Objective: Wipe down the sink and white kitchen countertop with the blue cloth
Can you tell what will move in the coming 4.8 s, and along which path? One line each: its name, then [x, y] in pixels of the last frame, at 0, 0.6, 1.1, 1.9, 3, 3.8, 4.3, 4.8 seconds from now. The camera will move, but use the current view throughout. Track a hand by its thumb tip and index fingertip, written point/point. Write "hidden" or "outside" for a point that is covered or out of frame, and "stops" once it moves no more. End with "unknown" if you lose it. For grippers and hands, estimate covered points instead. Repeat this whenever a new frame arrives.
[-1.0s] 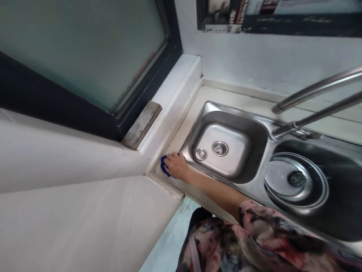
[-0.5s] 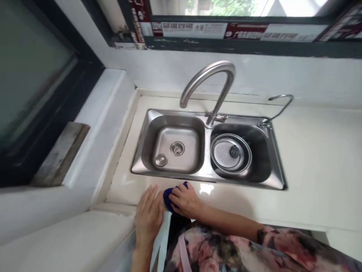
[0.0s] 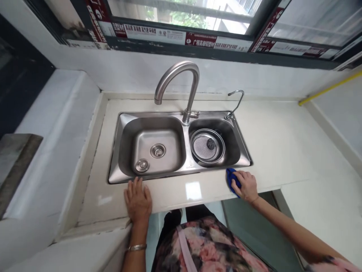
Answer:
blue cloth: [232, 180] [156, 180] [242, 171] [161, 194] [218, 167] [245, 166] [246, 160] [234, 129]
left hand: [146, 188]/[142, 179] [145, 186]/[141, 179] [147, 181]/[141, 174] [144, 187]/[142, 177] [147, 182]/[142, 174] [163, 169]/[159, 167] [159, 171]/[156, 171] [156, 175]/[156, 174]
right hand: [233, 180]/[232, 175] [151, 193]/[153, 186] [243, 173]/[242, 167] [158, 207]/[160, 197] [217, 170]/[219, 165] [248, 168]/[248, 162] [246, 160]/[243, 157] [233, 127]/[233, 126]

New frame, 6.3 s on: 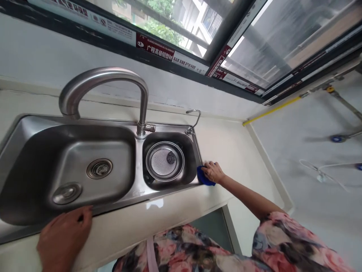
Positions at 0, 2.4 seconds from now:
blue cloth: [204, 175] [199, 152]
right hand: [205, 173]/[203, 171] [199, 146]/[202, 148]

